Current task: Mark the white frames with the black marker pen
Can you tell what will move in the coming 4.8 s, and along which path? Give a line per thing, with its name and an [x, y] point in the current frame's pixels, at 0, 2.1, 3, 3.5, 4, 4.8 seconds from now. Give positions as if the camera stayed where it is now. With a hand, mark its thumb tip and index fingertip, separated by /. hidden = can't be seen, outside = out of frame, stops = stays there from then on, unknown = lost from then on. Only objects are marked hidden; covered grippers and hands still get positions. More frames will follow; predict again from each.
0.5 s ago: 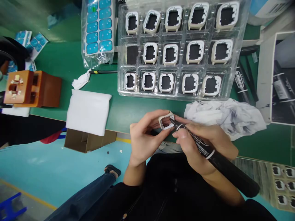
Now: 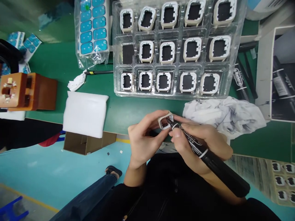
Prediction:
black marker pen: [208, 157] [209, 154] [220, 163] [208, 172] [238, 171] [220, 162]
white plastic frame: [165, 121] [167, 120] [165, 122] [162, 121] [146, 94] [133, 69]
white plastic frame: [147, 51] [147, 51] [147, 51] [147, 51] [147, 51] [152, 48]
left hand: [172, 125]/[168, 113] [172, 125]/[170, 112] [180, 132]/[170, 115] [177, 130]/[162, 114] [159, 103]/[143, 78] [151, 59]/[152, 44]
right hand: [174, 131]/[176, 130] [175, 126]/[176, 130] [179, 132]/[177, 134] [168, 141]/[173, 152] [193, 138]/[197, 144] [191, 139]/[192, 133]

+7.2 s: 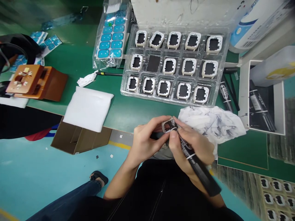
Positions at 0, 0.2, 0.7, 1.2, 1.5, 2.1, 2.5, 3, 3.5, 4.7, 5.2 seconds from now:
black marker pen: [196, 163] [203, 154] [205, 157] [209, 156] [210, 157] [211, 163] [205, 164] [204, 161] [207, 161] [208, 167] [213, 170]
white plastic frame: [169, 125] [169, 125] [169, 125] [169, 127] [169, 125] [168, 125] [169, 126] [170, 126] [169, 126] hidden [153, 63]
white plastic frame: [170, 66] [170, 66] [170, 66] [170, 66] [170, 66] [170, 66] [170, 66] [170, 66] [170, 66] [170, 66] [149, 94]
left hand: [171, 132]/[172, 119] [172, 132]/[172, 119] [176, 135]/[172, 118] [178, 139]/[172, 119] [177, 136]/[173, 118] [173, 133]/[171, 119] [171, 132]/[172, 120] [172, 131]/[172, 119] [172, 132]/[173, 119] [168, 73]/[168, 61] [163, 102]/[150, 95]
right hand: [172, 130]/[171, 134] [176, 129]/[177, 133] [178, 131]/[178, 135] [177, 133]/[181, 133] [179, 134]/[182, 137] [180, 137]/[180, 146] [176, 134]/[179, 138] [175, 133]/[178, 135] [177, 132]/[180, 137] [183, 139]/[187, 146] [184, 143]/[191, 151]

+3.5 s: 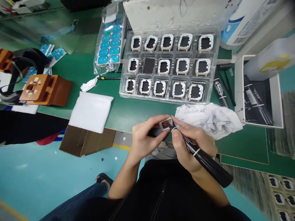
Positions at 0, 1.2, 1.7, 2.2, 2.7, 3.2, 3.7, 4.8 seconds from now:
black marker pen: [201, 155] [202, 161] [207, 164] [206, 160] [203, 151] [198, 150] [198, 150] [193, 154]
white plastic frame: [166, 124] hidden [148, 65] stops
white plastic frame: [164, 66] [164, 66] [143, 94] [159, 118] [163, 121] [164, 122] [165, 123] [166, 122]
left hand: [170, 130]/[169, 117] [164, 73]/[162, 62] [157, 100]/[146, 95] [165, 125]/[164, 102] [169, 128]/[166, 115] [169, 128]/[168, 116] stops
right hand: [173, 129]/[174, 132] [178, 135]/[181, 142] [179, 139]/[184, 146] [173, 135]/[176, 146] [176, 129]/[180, 132] [171, 128]/[174, 129] [171, 126]/[174, 128] [169, 127]/[170, 131]

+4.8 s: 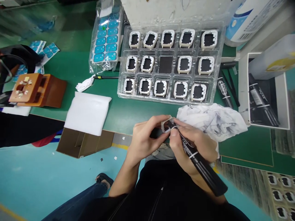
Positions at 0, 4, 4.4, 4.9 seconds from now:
black marker pen: [198, 160] [210, 159] [209, 158] [198, 161]
white plastic frame: [168, 125] [165, 65] stops
white plastic frame: [184, 64] [172, 125] stops
left hand: [171, 130]/[170, 119] [175, 130]/[178, 115] [175, 129]/[180, 117] [175, 129]/[177, 118]
right hand: [171, 130]/[173, 135] [181, 132]/[185, 134] [182, 130]/[183, 131] [177, 129]/[178, 132]

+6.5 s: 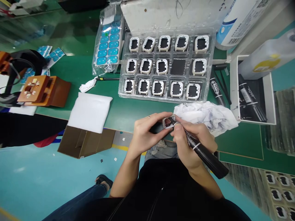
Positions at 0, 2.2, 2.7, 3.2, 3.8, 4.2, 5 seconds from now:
black marker pen: [200, 150] hidden hidden [204, 155] [198, 151] [197, 152] [195, 155]
white plastic frame: [169, 122] hidden [179, 65] stops
white plastic frame: [199, 67] [199, 67] [158, 74] [166, 122] stops
left hand: [172, 127]/[173, 114] [207, 55]/[195, 52] [167, 87]/[170, 63] [174, 129]/[171, 112] [170, 126]/[171, 115] [169, 125]/[171, 116] [169, 127]/[170, 117]

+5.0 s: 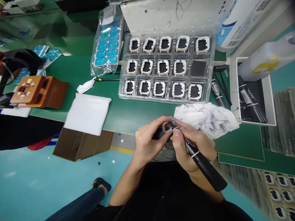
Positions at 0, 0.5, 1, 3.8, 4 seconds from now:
black marker pen: [199, 158] [201, 157] [199, 154] [219, 162] [219, 164]
white plastic frame: [169, 126] [167, 127] [168, 127] [204, 63] [204, 63]
left hand: [170, 129]/[171, 119] [172, 132]/[171, 119] [171, 130]/[171, 120] [138, 48]/[136, 42] [138, 51]/[136, 35]
right hand: [175, 130]/[175, 133] [175, 131]/[176, 132] [174, 129]/[174, 132] [197, 133]/[199, 137] [198, 134]/[200, 138]

